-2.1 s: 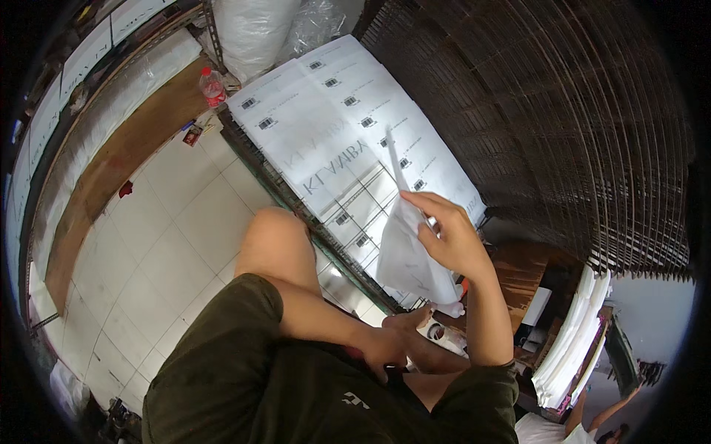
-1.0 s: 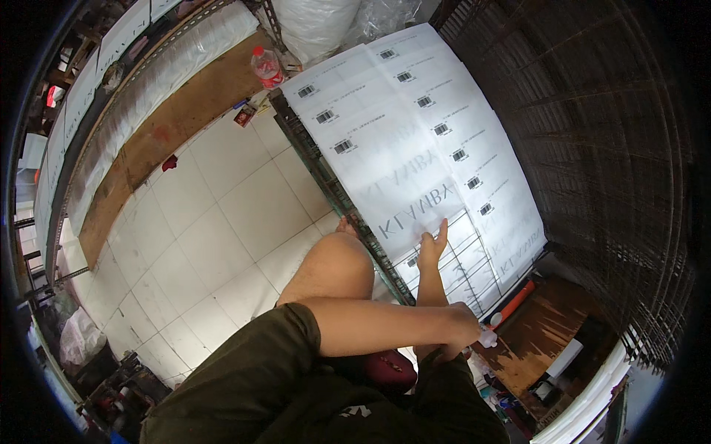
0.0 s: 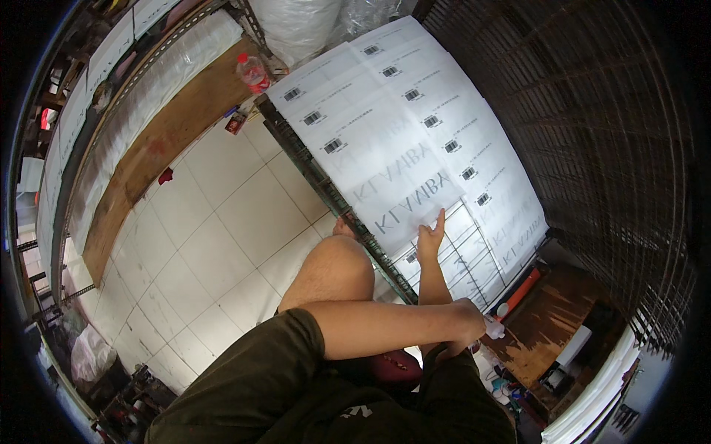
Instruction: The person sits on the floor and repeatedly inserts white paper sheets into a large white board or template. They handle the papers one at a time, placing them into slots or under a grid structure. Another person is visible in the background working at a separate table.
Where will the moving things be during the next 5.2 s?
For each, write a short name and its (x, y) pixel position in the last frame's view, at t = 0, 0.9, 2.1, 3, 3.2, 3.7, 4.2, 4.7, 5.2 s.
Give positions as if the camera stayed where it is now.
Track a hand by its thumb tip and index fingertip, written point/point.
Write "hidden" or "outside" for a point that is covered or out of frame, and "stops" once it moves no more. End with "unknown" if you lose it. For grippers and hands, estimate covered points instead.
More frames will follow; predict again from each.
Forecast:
white printed KLAMBY sheet: hidden hidden hidden (598, 437) (598, 428) (572, 439) (550, 341) (473, 316) (467, 215)
left hand: (437, 353)/(458, 342) (430, 363)/(432, 327) (416, 338)/(418, 307) (418, 327)/(416, 297) (426, 332)/(428, 304) (512, 374)/(554, 360) (500, 360)/(504, 351) (501, 404)/(502, 371) (404, 415)/(446, 403)
right hand: (419, 228)/(441, 209) (484, 325)/(494, 304) (529, 408)/(540, 402) outside (578, 442)/(585, 438) outside/(580, 439) (610, 368)/(617, 339) (532, 344)/(532, 311) (562, 289)/(580, 228)

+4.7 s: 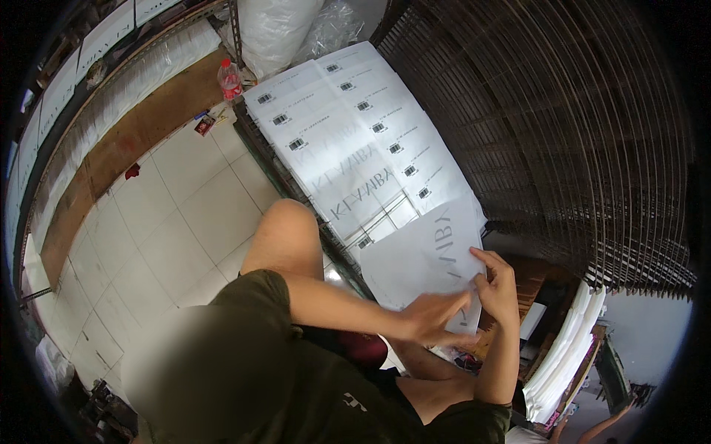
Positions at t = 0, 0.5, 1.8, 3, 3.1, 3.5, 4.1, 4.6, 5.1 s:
white printed KLAMBY sheet: (424, 261) (407, 175) (354, 196) stops
white printed KLAMBY sheet: hidden hidden hidden hidden hidden hidden (560, 397) (576, 354) (503, 321)
left hand: (472, 337)/(463, 310) (380, 376)/(418, 361) (363, 350)/(366, 349) (378, 360)/(384, 353) (366, 363)/(378, 353) (365, 359)/(361, 325) (369, 336)/(368, 306) (411, 323)/(426, 304) (449, 299)/(470, 286)
right hand: (483, 280)/(475, 250) (494, 221)/(498, 174) (380, 247)/(396, 230) (382, 249)/(397, 236) (384, 250)/(398, 236) (499, 300)/(514, 290) (563, 424)/(550, 432) (586, 395)/(596, 393) (556, 332)/(566, 324)

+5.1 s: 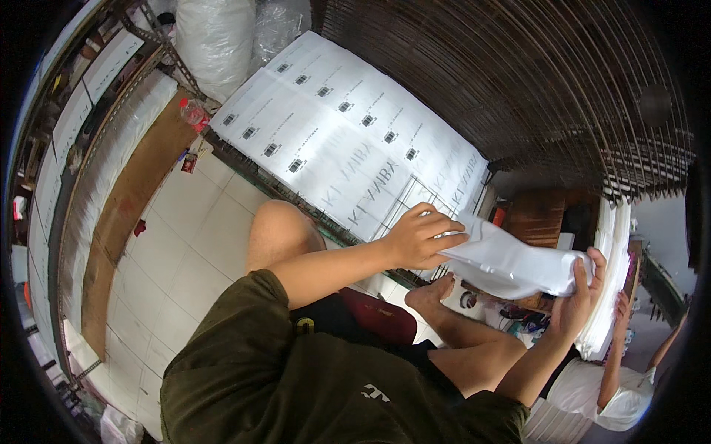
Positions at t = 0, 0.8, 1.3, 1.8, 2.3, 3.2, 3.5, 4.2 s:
white printed KLAMBY sheet: (513, 264) (416, 220) (389, 159) (369, 195) (368, 199) (365, 198) (365, 199) (370, 191)
left hand: (448, 254)/(466, 235) (417, 367)/(449, 352) (401, 352)/(417, 339) (414, 330)/(415, 321) (414, 330)/(419, 318) (411, 331)/(417, 319) (407, 331)/(414, 319) (424, 317)/(429, 296)
right hand: (579, 264)/(588, 252) (479, 229)/(457, 189) (474, 207)/(483, 174) (413, 233)/(423, 215) (410, 234)/(421, 215) (405, 236)/(416, 218) (407, 237)/(414, 222) (402, 228)/(414, 217)

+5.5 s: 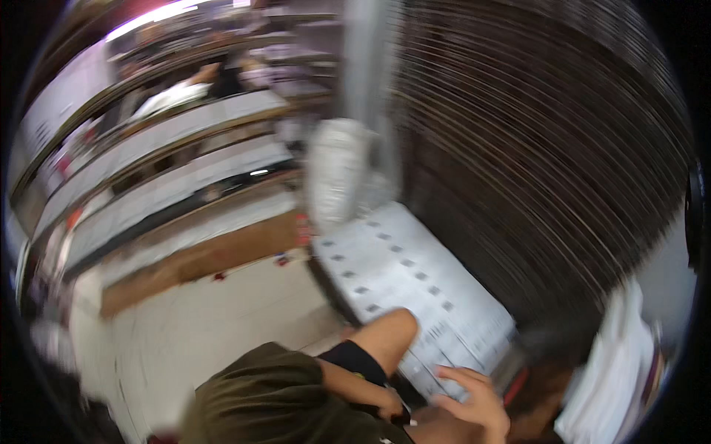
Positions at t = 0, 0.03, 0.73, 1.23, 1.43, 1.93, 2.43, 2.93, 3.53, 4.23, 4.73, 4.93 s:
left hand: (390, 426)/(394, 415) (384, 426)/(391, 416) (382, 413)/(389, 404) (385, 408)/(393, 399) (386, 405)/(394, 397) (382, 403)/(392, 395) (384, 405)/(394, 395) (384, 409)/(397, 398) (383, 411)/(393, 400) stops
right hand: (456, 389)/(463, 363) (436, 393)/(441, 366) (409, 392)/(414, 362) (413, 387)/(419, 357) (412, 386)/(416, 356) (409, 381)/(414, 353) (405, 382)/(414, 355) (404, 384)/(412, 357) (408, 387)/(416, 360) (417, 388)/(425, 361) (411, 393)/(420, 365) (420, 387)/(430, 360)

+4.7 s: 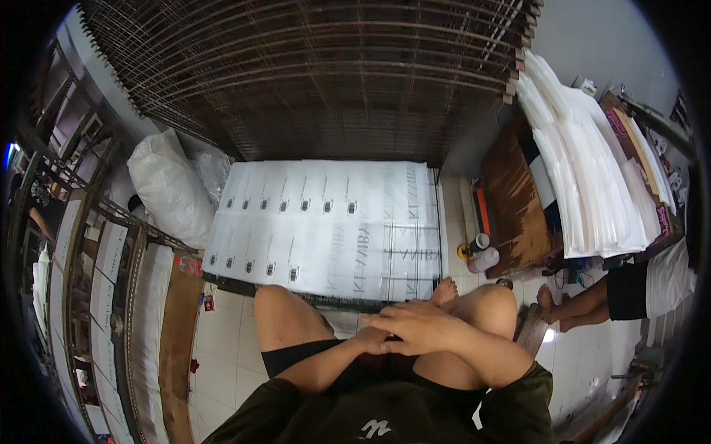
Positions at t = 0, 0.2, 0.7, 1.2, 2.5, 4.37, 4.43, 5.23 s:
white printed KLAMBY sheet: hidden hidden hidden hidden hidden (376, 264) (364, 256) (361, 239)
left hand: (399, 349)/(401, 333) (396, 347)/(395, 330) (399, 350)/(395, 333) (399, 351)/(401, 334) (272, 297)/(274, 273) (253, 319)/(245, 316) (293, 360)/(280, 353) (389, 377)/(388, 360)
right hand: (388, 344)/(368, 313) (390, 332)/(372, 299) (394, 333)/(375, 302) (385, 340)/(365, 308) outside (422, 170)/(383, 126) (398, 190)/(364, 149) (425, 240)/(419, 213)

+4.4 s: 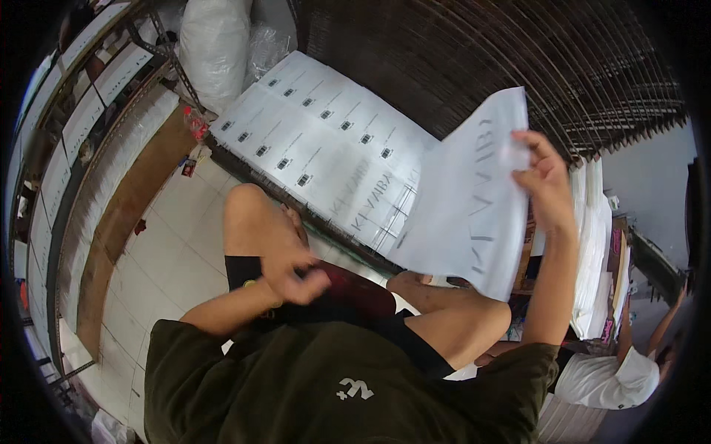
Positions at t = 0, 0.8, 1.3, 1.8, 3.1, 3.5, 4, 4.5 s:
white printed KLAMBY sheet: (469, 205) (393, 185) (377, 212) (374, 209) (365, 213) (368, 213) (364, 202) (364, 202)
left hand: (320, 266)/(309, 252) (363, 321)/(364, 304) (366, 319)/(371, 306) (367, 321)/(370, 308) (367, 320)/(372, 308) (364, 320)/(371, 308) (366, 320)/(369, 306) (371, 308)/(375, 291)
right hand: (519, 178)/(514, 134) (445, 220)/(451, 195) (413, 242)/(424, 226) (412, 239)/(423, 223) (408, 241)/(418, 225) (410, 240)/(418, 226) (433, 217)/(439, 200) (604, 250)/(618, 241)

